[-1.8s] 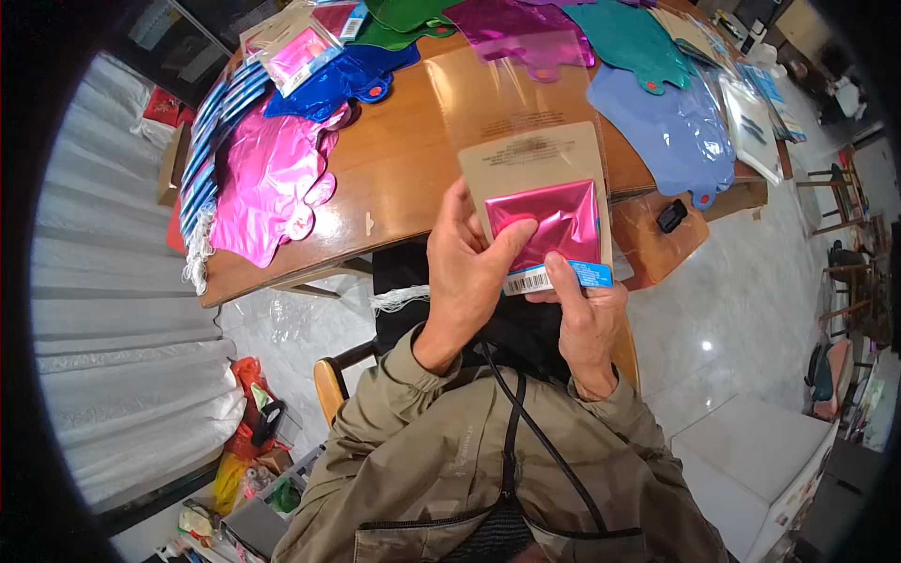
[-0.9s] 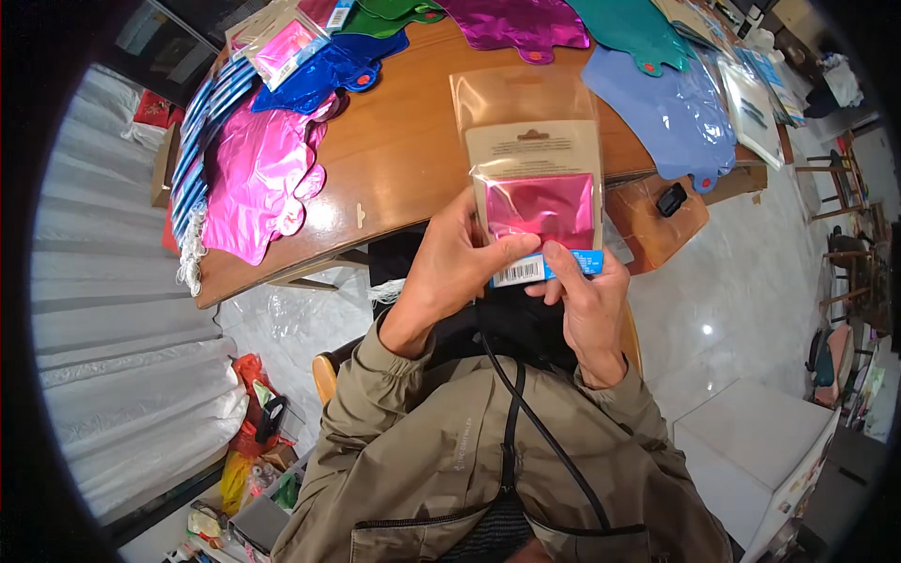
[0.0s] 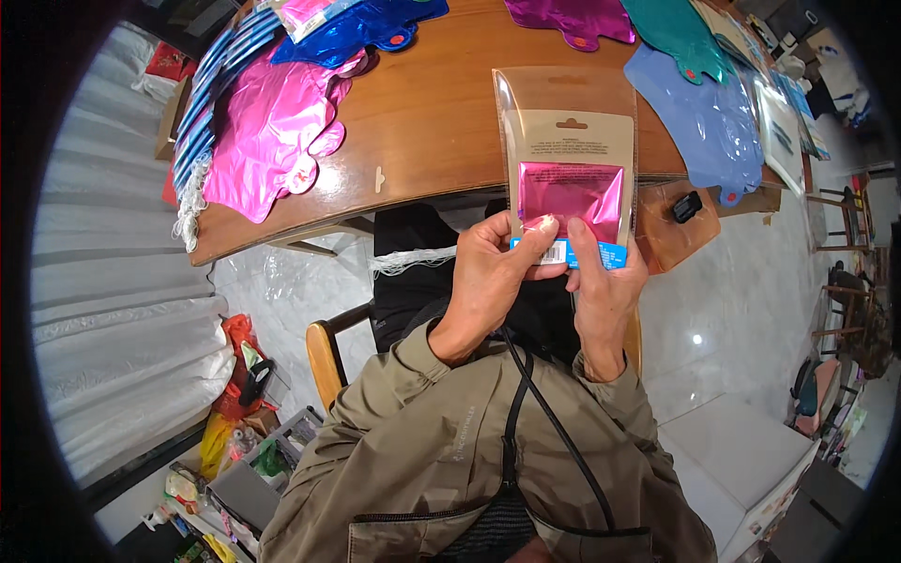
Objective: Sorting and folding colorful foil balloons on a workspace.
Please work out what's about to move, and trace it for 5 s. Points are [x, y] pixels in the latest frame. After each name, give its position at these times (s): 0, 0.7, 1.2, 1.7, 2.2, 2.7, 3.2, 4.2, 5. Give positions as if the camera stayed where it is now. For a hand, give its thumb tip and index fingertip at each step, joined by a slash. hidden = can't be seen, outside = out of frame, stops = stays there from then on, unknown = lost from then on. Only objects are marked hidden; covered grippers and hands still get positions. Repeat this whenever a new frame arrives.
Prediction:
clear packet with card and folded pink balloons: [570, 189] [566, 195] [566, 195] [560, 191] [561, 194] [560, 196] [569, 191] [562, 190] [553, 180]
left hand: [548, 228]/[550, 226] [541, 233]/[545, 224] [546, 251]/[542, 246] [530, 231]/[533, 238] [533, 245]/[535, 242] [537, 248]/[535, 243] [537, 251]/[538, 251] [531, 252]/[535, 248] [522, 247]/[518, 245]
right hand: [578, 227]/[582, 238] [609, 225]/[594, 256] [601, 227]/[588, 256] [588, 223]/[580, 257] [587, 228]/[581, 264] [582, 228]/[575, 270] [588, 227]/[578, 269] [581, 232]/[576, 246] [561, 259]/[555, 255]

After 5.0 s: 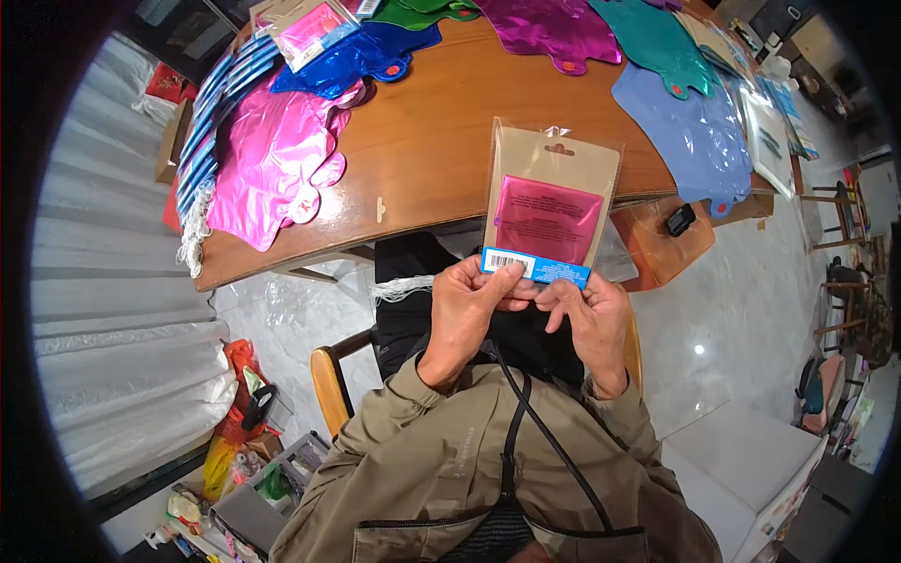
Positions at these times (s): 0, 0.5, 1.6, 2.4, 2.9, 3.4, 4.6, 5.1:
clear packet with card and folded pink balloons: [546, 205] [540, 216] [507, 256] [508, 242] [507, 235] [499, 190] [478, 151] [478, 149]
left hand: [519, 271]/[515, 269] [521, 282]/[516, 267] [476, 200]/[458, 204] [458, 185]/[464, 187] [476, 227]/[479, 178] [473, 197]/[469, 134] [498, 222]/[523, 174] [498, 222]/[525, 174]
right hand: [557, 281]/[551, 278] [555, 289]/[548, 295] [560, 306]/[547, 304] [560, 295]/[549, 298] [560, 288]/[551, 287] [547, 255]/[538, 258] [740, 79]/[743, 82] [742, 76]/[746, 74]

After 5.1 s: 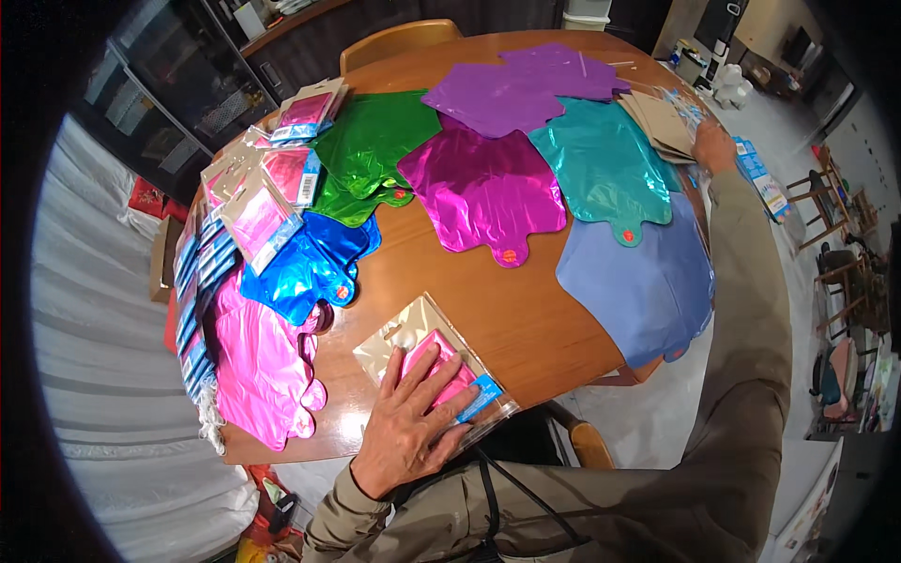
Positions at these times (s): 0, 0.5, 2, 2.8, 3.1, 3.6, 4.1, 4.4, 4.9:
thin clear plastic straw: hidden hidden [700, 167] [495, 422] [498, 412] [475, 373] [466, 347] [465, 339] hidden
left hand: [461, 427]/[478, 388] [463, 428]/[478, 388] [461, 424]/[469, 383] [444, 412]/[444, 404] [439, 407]/[437, 391] [446, 404]/[464, 374] unknown
right hand: [701, 137]/[705, 133] [702, 132]/[705, 132] [714, 166]/[706, 169] [537, 433]/[531, 431] [518, 420]/[518, 418] [507, 405]/[514, 401] [513, 393]/[516, 396] [508, 386]/[514, 387] [516, 397]/[514, 396]

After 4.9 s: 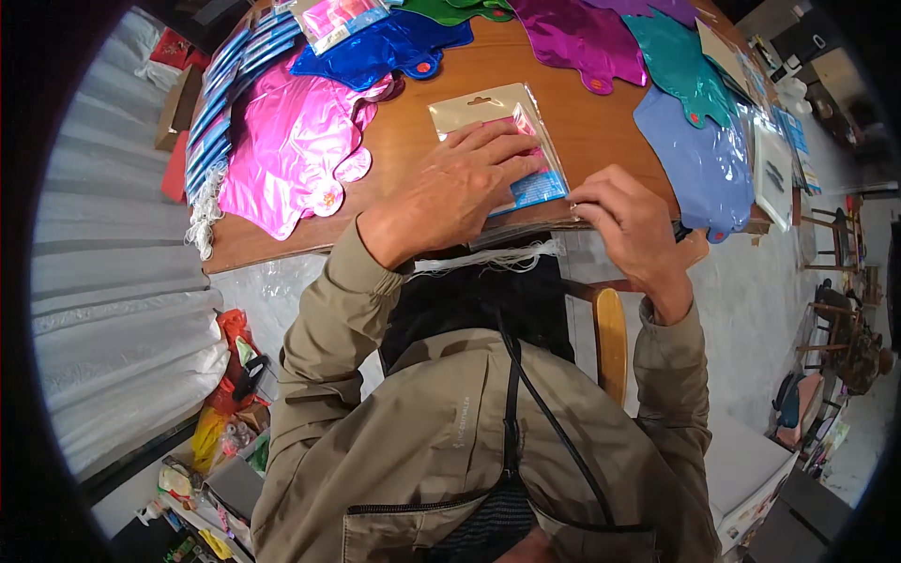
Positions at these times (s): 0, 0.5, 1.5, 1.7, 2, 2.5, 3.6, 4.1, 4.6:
clear packet with card and folded pink balloons: [500, 148] [505, 158] [497, 161] [496, 161] [502, 167] [503, 173] [502, 155] [467, 155] outside
clear adhesive backing strip: [532, 229] [527, 226] [515, 331] hidden hidden hidden hidden hidden hidden
left hand: [502, 191]/[542, 159] [501, 188]/[538, 160] [503, 190]/[544, 161] [507, 204]/[541, 171] [503, 229]/[521, 205] [503, 219]/[513, 201] [479, 231]/[505, 204] [490, 223]/[503, 195] [468, 184]/[465, 152]
right hand: [583, 205]/[581, 203] [586, 214]/[585, 210] [575, 371]/[578, 374] [680, 303]/[671, 279] [677, 284]/[680, 263] [562, 219]/[571, 207] [539, 221]/[534, 202] [566, 200]/[555, 184] outside

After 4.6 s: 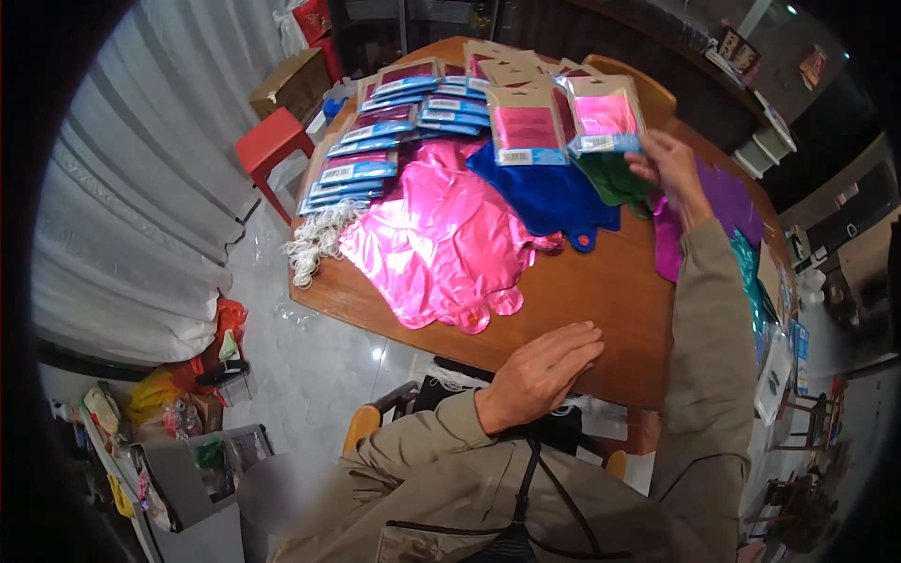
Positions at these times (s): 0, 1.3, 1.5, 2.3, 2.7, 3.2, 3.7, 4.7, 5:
clear packet with card and folded pink balloons: [604, 114] [580, 112] stops
pink foil balloon: [438, 239] [420, 233] [420, 234] [435, 220] [435, 225] [491, 183] [601, 119] [603, 330] [600, 338]
left hand: [589, 359]/[603, 339] [367, 313]/[365, 295] [383, 300]/[386, 285] [431, 237]/[419, 243] [414, 253]/[403, 256] [392, 263]/[368, 255] [440, 257]/[435, 221] [583, 356]/[583, 335] [576, 347]/[575, 325]
right hand: [642, 139]/[639, 137] [443, 271]/[451, 267] [445, 263]/[449, 258] [470, 236]/[463, 235] [445, 289]/[449, 243] [525, 178]/[518, 174] [676, 126]/[659, 108] [640, 343]/[635, 318] [646, 347]/[653, 314]

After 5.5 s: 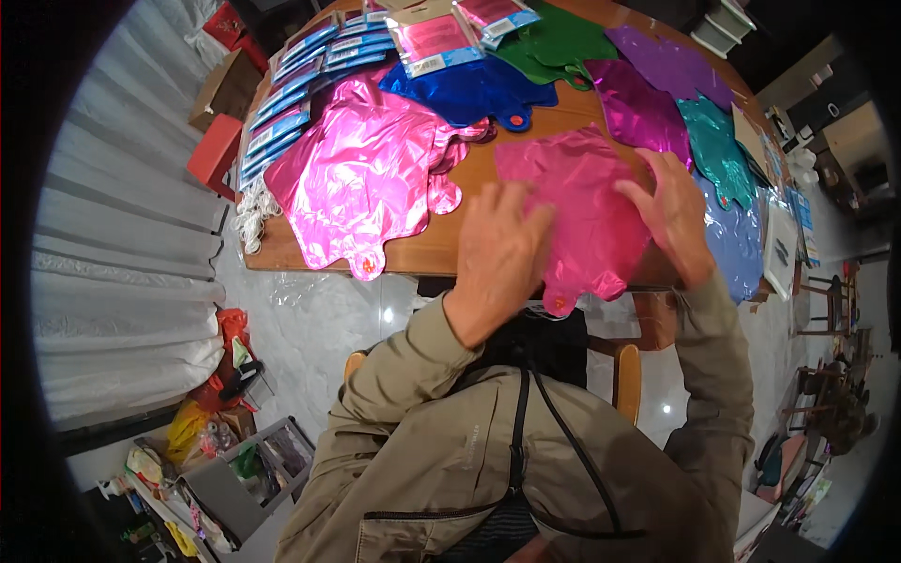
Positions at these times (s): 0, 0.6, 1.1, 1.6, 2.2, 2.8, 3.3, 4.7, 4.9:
pink foil balloon: [574, 211] [563, 209] [552, 200] stops
dark blue foil balloon: [469, 89] [469, 89] [446, 83] [466, 90] [465, 86] [472, 93] [475, 95] outside outside
left hand: [546, 229]/[545, 211] [560, 261]/[565, 238] [437, 177]/[439, 156] [457, 85]/[454, 94] [454, 107]/[439, 116] [474, 70]/[464, 68] [464, 63]/[453, 59] [465, 100]/[459, 70] [485, 92]/[468, 83]
right hand: [634, 183]/[642, 155] [503, 130]/[501, 104] [470, 97]/[475, 94] [488, 85]/[485, 90] [490, 79]/[486, 87] [490, 82]/[492, 88] [485, 83]/[495, 87] outside [623, 8]/outside

